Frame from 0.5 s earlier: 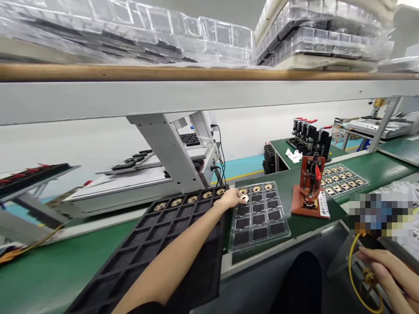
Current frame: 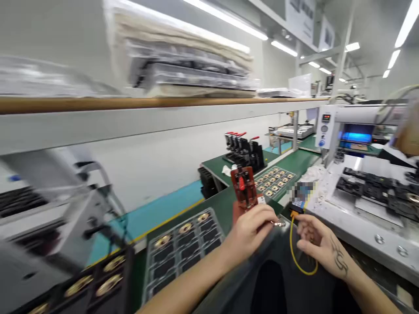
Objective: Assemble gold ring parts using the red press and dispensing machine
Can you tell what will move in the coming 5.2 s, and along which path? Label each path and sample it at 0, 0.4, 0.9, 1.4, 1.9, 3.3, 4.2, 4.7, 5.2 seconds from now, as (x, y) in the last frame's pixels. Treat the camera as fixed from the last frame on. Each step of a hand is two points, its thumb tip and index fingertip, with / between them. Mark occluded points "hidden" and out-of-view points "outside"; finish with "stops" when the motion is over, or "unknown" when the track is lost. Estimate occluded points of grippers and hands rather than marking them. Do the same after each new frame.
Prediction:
gold ring part: (278, 224) (349, 231) outside outside (405, 191) hidden hidden hidden hidden
gold ring part: hidden (418, 194) (418, 194) (407, 188) (392, 179) (348, 272) (360, 268) (346, 261) (345, 264)
thin brown disc: hidden hidden hidden hidden hidden hidden (396, 291) (367, 276) (365, 283)
left hand: (270, 221)/(276, 224) (339, 234)/(352, 236) (413, 196)/(408, 190) outside/(412, 189) (387, 189)/(385, 184) (347, 289)/(354, 277) (361, 282)/(363, 268) (346, 261)/(346, 257) (341, 262)/(346, 259)
right hand: (298, 242)/(295, 222) (341, 244)/(339, 226) outside outside (404, 193)/(406, 195) (358, 268)/(352, 261) (400, 288)/(394, 282) (369, 271)/(371, 282) (369, 274)/(374, 296)

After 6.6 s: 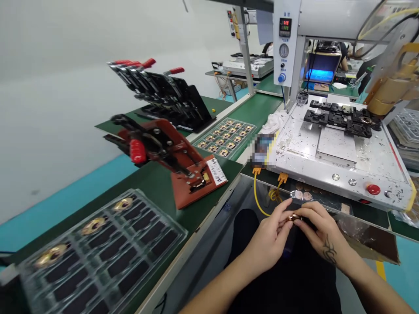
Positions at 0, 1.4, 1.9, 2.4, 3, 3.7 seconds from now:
gold ring part: (293, 217) hidden hidden (233, 187) (201, 168) (194, 185)
gold ring part: (198, 184) (198, 184) (198, 184) (198, 184) (188, 186) (3, 285)

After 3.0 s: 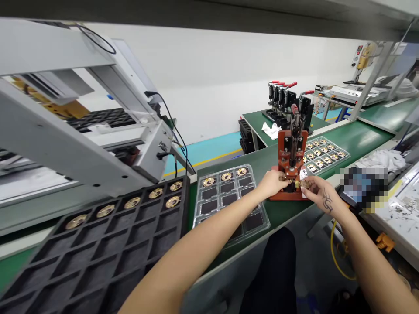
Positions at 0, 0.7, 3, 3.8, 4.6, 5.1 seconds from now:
gold ring part: (304, 174) (288, 185) hidden hidden hidden hidden
gold ring part: (289, 184) (224, 196) (98, 254) hidden hidden hidden
gold ring part: (242, 172) (242, 172) (319, 214) hidden hidden outside
left hand: (288, 183)/(287, 187) (228, 200)/(230, 188) (305, 206)/(311, 211) outside outside outside
right hand: (302, 188)/(301, 183) (291, 189)/(287, 182) unknown

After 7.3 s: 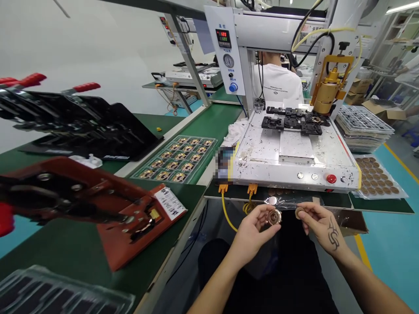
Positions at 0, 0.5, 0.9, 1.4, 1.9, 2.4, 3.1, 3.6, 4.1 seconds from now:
gold ring part: (274, 217) (259, 233) (258, 239) (258, 239) (258, 244) (260, 244) (252, 238) (235, 250) (204, 221)
thin brown disc: (298, 213) (284, 224) (287, 231) (283, 234) (263, 244) (262, 244) (249, 245) (239, 246) (213, 213)
red-handled press lever: (5, 218) (5, 218) (5, 218) (5, 218) (5, 218) (5, 218) (5, 218) (5, 218) (31, 222)
left hand: (279, 225)/(275, 210) (258, 234)/(262, 219) (253, 241)/(261, 222) (254, 240)/(263, 224) (255, 247)/(264, 225) (257, 247)/(267, 225) (251, 245)/(242, 216) (239, 248)/(242, 249) (34, 207)/outside
right hand: (299, 211)/(298, 208) (285, 219)/(288, 223) (286, 225)/(292, 233) (282, 226)/(289, 237) (264, 237)/(272, 243) (265, 237)/(273, 245) (258, 240)/(258, 240) (246, 255)/(230, 240) (216, 223)/(205, 209)

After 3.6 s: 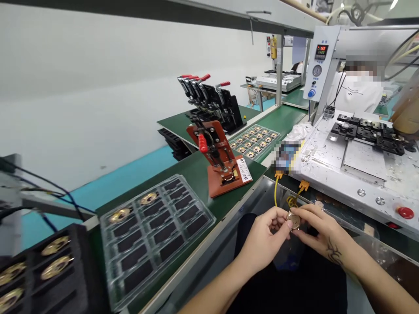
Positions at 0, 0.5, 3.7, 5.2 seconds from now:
gold ring part: (293, 222) (286, 185) (228, 178) (228, 178)
gold ring part: (149, 198) (149, 198) (159, 184) outside
thin brown disc: (294, 222) (285, 186) hidden hidden
red-handled press lever: (203, 144) (211, 149) (204, 141) (204, 141)
left hand: (295, 222)/(295, 226) (227, 141)/(208, 159) (164, 187)/(161, 185) (399, 157)/(396, 151)
right hand: (297, 232)/(290, 213) (284, 194)/(281, 181) (282, 208)/(279, 202) outside

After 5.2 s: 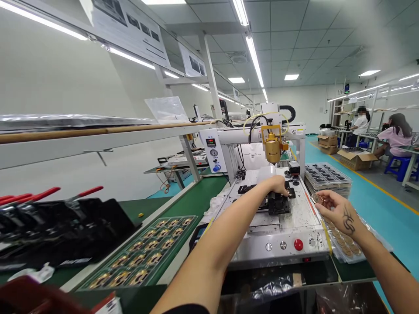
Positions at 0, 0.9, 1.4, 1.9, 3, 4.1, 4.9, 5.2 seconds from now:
gold ring part: hidden (223, 229) (243, 295) (239, 306) (247, 307) outside outside outside
gold ring part: (319, 200) (284, 193) (277, 189) stops
left hand: (288, 196)/(285, 193) (225, 239)/(230, 225) (243, 304)/(247, 282) outside/(244, 308) outside/(252, 303) outside outside outside
right hand: (315, 205)/(315, 197) (284, 194)/(283, 194) (307, 220)/(311, 215) (257, 294)/(247, 290) (278, 293)/(276, 296) outside outside outside

